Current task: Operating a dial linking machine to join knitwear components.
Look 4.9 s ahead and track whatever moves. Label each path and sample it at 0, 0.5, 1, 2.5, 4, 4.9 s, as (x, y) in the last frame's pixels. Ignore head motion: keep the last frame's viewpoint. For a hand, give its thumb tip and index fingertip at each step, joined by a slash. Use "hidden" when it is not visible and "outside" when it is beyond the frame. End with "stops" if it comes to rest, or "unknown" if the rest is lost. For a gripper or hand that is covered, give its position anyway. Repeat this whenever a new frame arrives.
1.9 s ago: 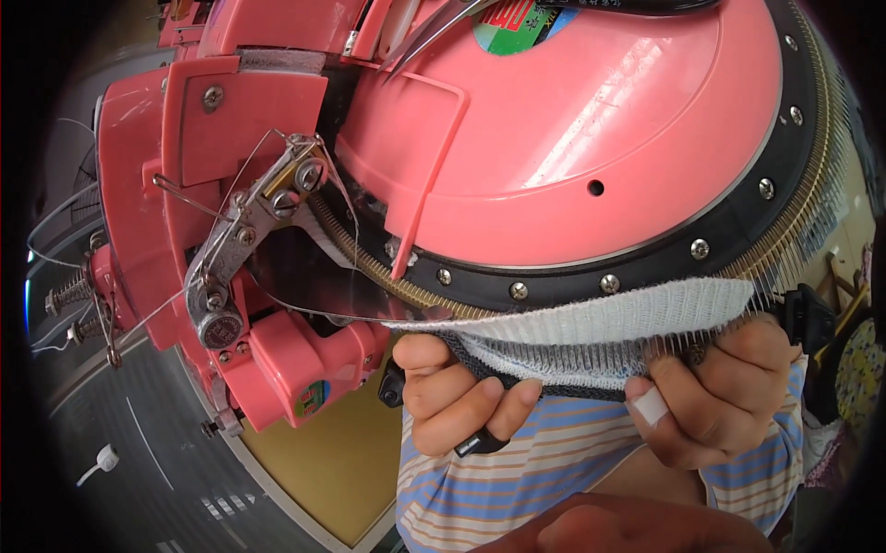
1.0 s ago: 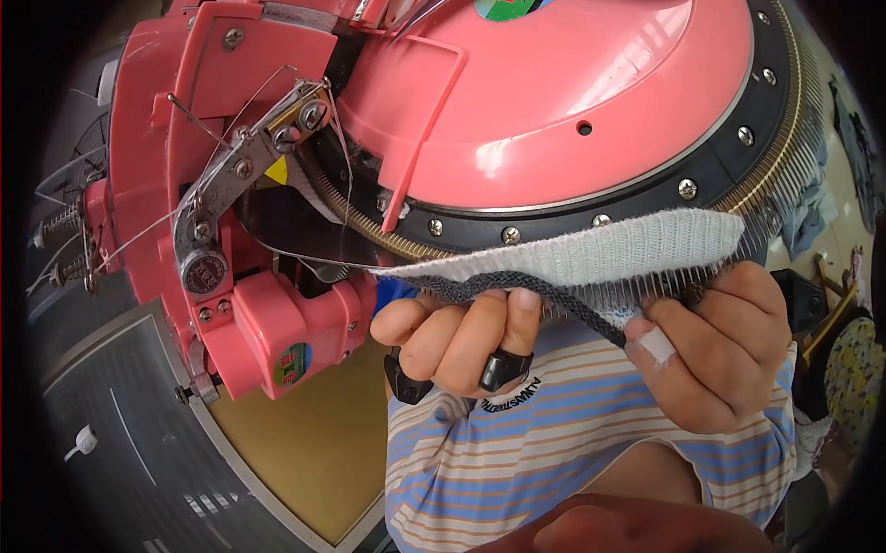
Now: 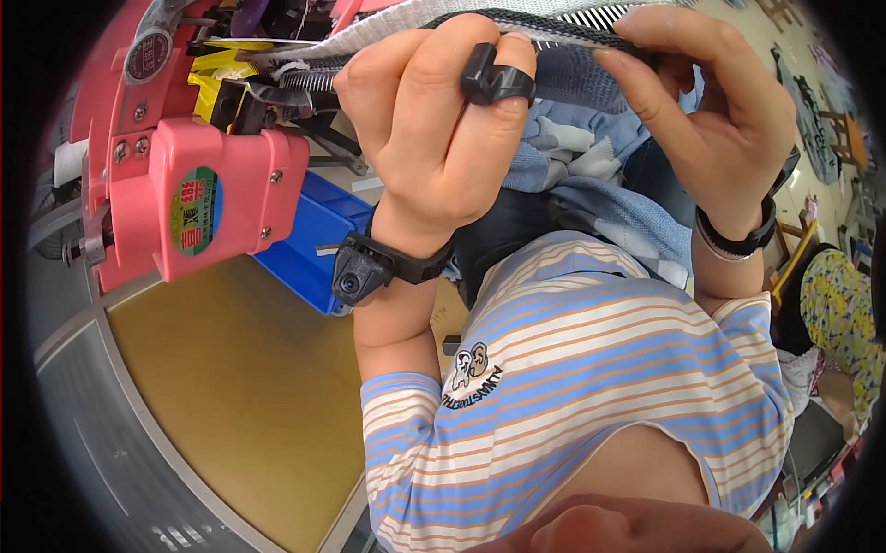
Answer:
blue knit garment with white ribbed band and dark edge: (561, 62) (553, 28) (526, 34) (490, 113) (506, 94) (526, 61)
left hand: (518, 51)/(517, 42) (491, 63)/(515, 23) (466, 77)/(515, 38) (416, 184)/(414, 157) (442, 149)/(441, 126) (446, 89)/(471, 69)
right hand: (613, 67)/(623, 33) (625, 87)/(631, 62) (604, 98)/(603, 75) (545, 175)/(552, 171) (579, 186)/(585, 182) (633, 109)/(688, 125)

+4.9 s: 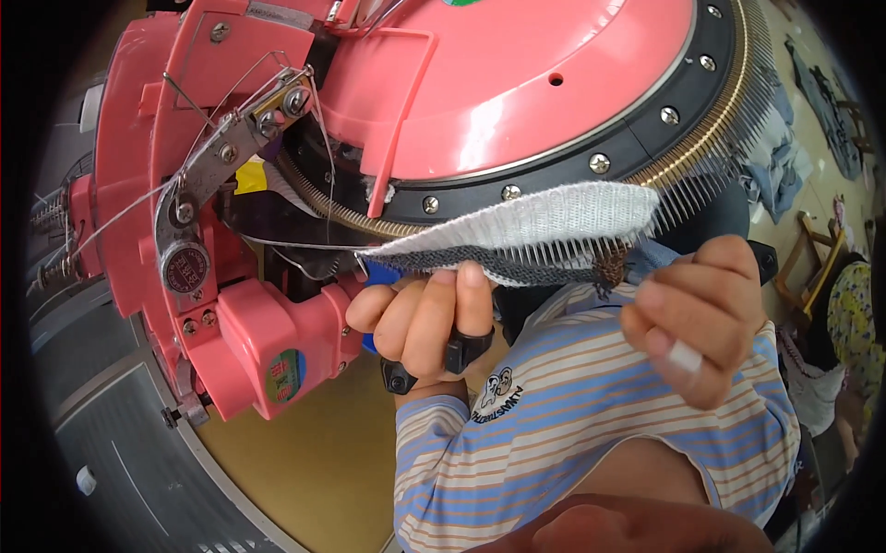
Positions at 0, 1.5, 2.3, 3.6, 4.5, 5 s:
blue knit garment with white ribbed band and dark edge: (533, 232) (569, 211) (482, 198) (463, 230) (545, 242) (544, 241)
left hand: (464, 261)/(482, 256) (552, 200)/(552, 168) (332, 223)/(318, 211) (478, 374)/(494, 391) (500, 233)/(509, 219) (495, 247)/(490, 232)
right hand: (625, 279)/(663, 317) (578, 218)/(546, 172) (595, 193)/(562, 155) (553, 275)/(549, 240) (564, 272)/(561, 236) (554, 265)/(551, 231)

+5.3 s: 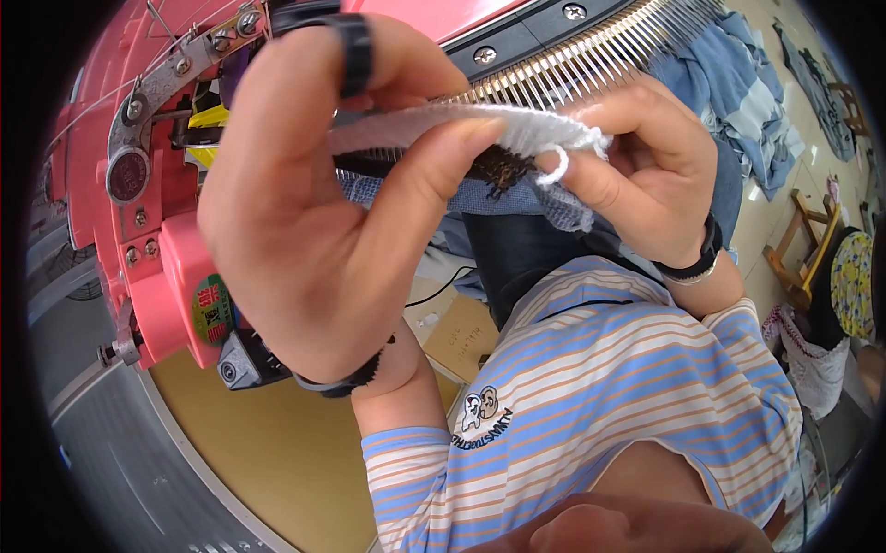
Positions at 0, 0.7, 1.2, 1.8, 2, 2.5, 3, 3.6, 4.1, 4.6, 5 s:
blue knit garment with white ribbed band and dark edge: (512, 135) (449, 119) (489, 98) (497, 118) (510, 114) (481, 127) (517, 128) (519, 128) (519, 118) (545, 118) (537, 121)
left hand: (444, 147)/(432, 101) (457, 155)/(451, 151) (441, 129)/(431, 114) (457, 144)/(445, 135) (468, 135)/(454, 127) (448, 137)/(398, 56) (434, 116)/(409, 41) (495, 113)/(467, 38) (484, 108)/(454, 35) (555, 107)/(553, 14) (512, 98)/(493, 20)
right hand: (556, 176)/(553, 134) (603, 171)/(597, 114) (510, 158)/(499, 99) (586, 173)/(603, 132) (591, 157)/(611, 124) (568, 178)/(581, 126) (503, 190)/(507, 115) (521, 188)/(552, 145) (560, 164)/(585, 125) (610, 169)/(598, 118) (556, 152)/(553, 136)

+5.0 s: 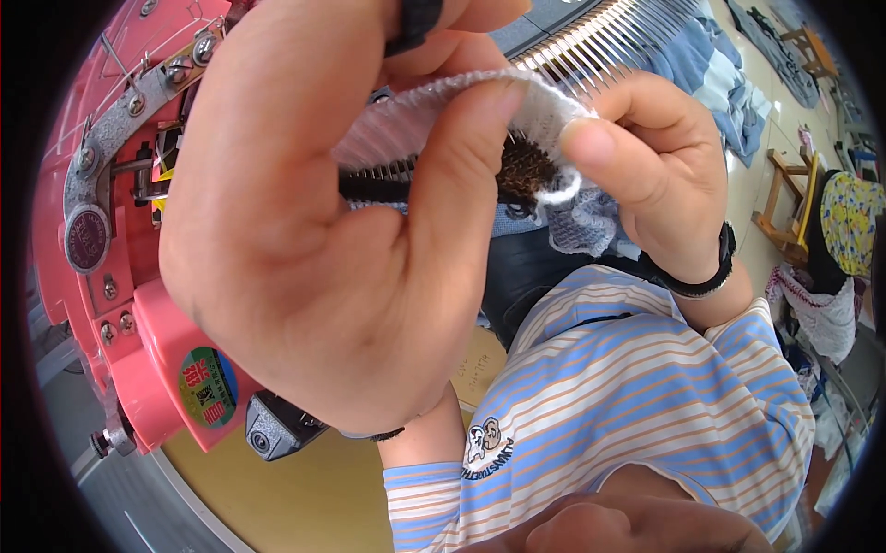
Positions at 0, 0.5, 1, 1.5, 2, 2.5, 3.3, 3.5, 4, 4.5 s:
blue knit garment with white ribbed band and dark edge: (540, 118) (548, 113) (557, 112) (559, 120) (561, 112) (560, 118) (563, 110) (563, 107) (535, 103) (593, 86)
left hand: (510, 90)/outside (559, 96)/outside (558, 96)/outside (510, 90)/outside (538, 78)/outside (538, 86)/outside (518, 89)/outside (522, 86)/outside (557, 99)/outside (549, 56)/(554, 37)
right hand: (563, 153)/(552, 137) (541, 195)/(541, 133) (584, 186)/(589, 124) (576, 194)/(585, 138) (578, 171)/(574, 121) (539, 196)/(531, 116) (568, 209)/(595, 137) (579, 198)/(614, 121) (592, 157)/(633, 101) (555, 167)/(559, 105)

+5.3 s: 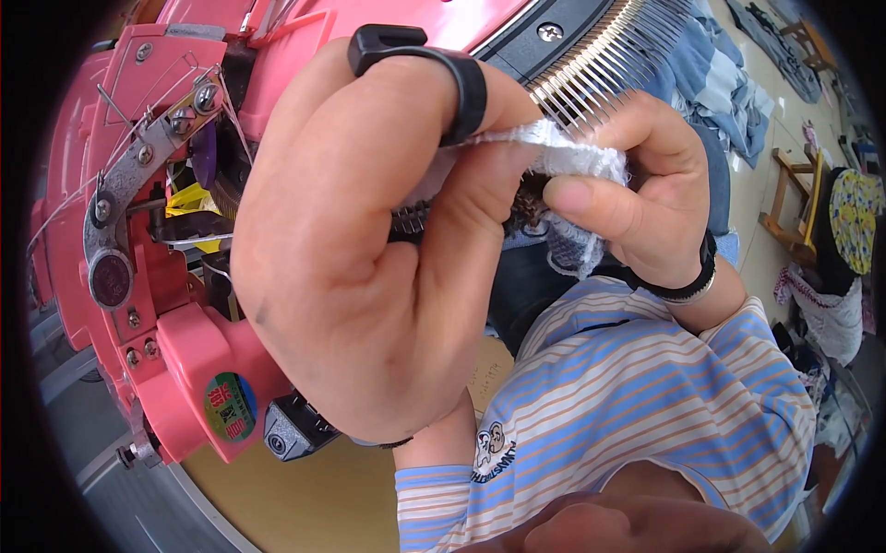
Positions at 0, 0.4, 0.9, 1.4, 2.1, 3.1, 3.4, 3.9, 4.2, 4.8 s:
blue knit garment with white ribbed band and dark edge: (554, 156) (569, 167) (579, 164) (575, 158) (587, 157) (588, 196) (578, 214) (578, 175) (586, 149) (535, 134)
left hand: (519, 152)/(529, 125) (511, 144)/(511, 111) (529, 144)/(522, 108) (531, 132)/(525, 102) (535, 137)/(522, 108) (580, 132)/(567, 93) (581, 143)/(560, 99) (654, 129)/(628, 74) (559, 90)/(537, 53) (485, 138)/(482, 126)
right hand: (554, 217)/(577, 163) (588, 200)/(595, 147) (609, 179)/(611, 143) (535, 222)/(545, 167) (570, 210)/(583, 156) (591, 204)/(593, 160) (591, 208)/(595, 167) (604, 203)/(577, 149) (545, 216)/(519, 133) (557, 188)/(567, 146)

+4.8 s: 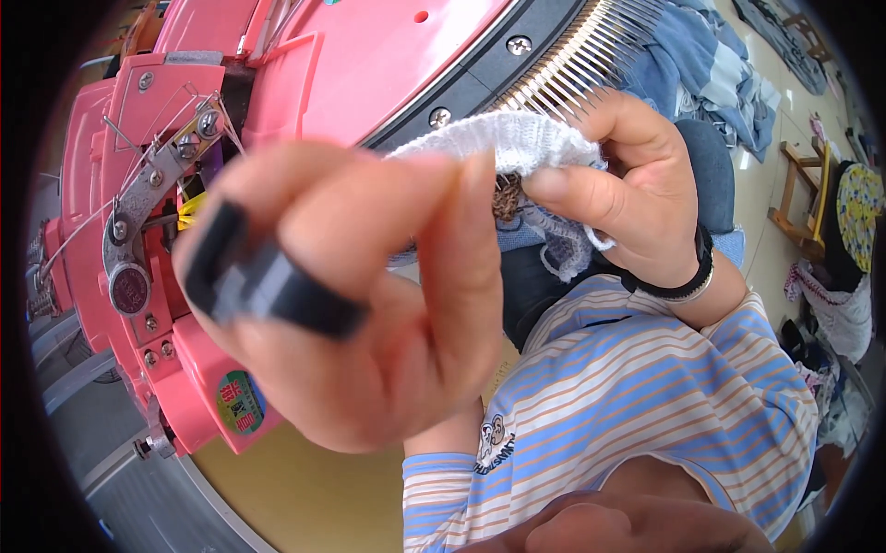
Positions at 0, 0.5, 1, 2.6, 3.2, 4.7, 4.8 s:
blue knit garment with white ribbed band and dark edge: (512, 145) (430, 182) (388, 197) (398, 223) (420, 231) (360, 250) (359, 259)
left hand: (444, 161)/(431, 154) (412, 296)/(411, 300) (303, 241)/(278, 236) (431, 292)/(415, 302) (395, 273)/(380, 286) (343, 267)/(285, 265) (343, 273)/(274, 268)
right hand: (536, 199)/(546, 156) (560, 174)/(550, 145) (554, 156)/(550, 133) (477, 256)/(452, 260) (523, 290)/(517, 292) (474, 234)/(386, 250) (474, 232)/(382, 250)

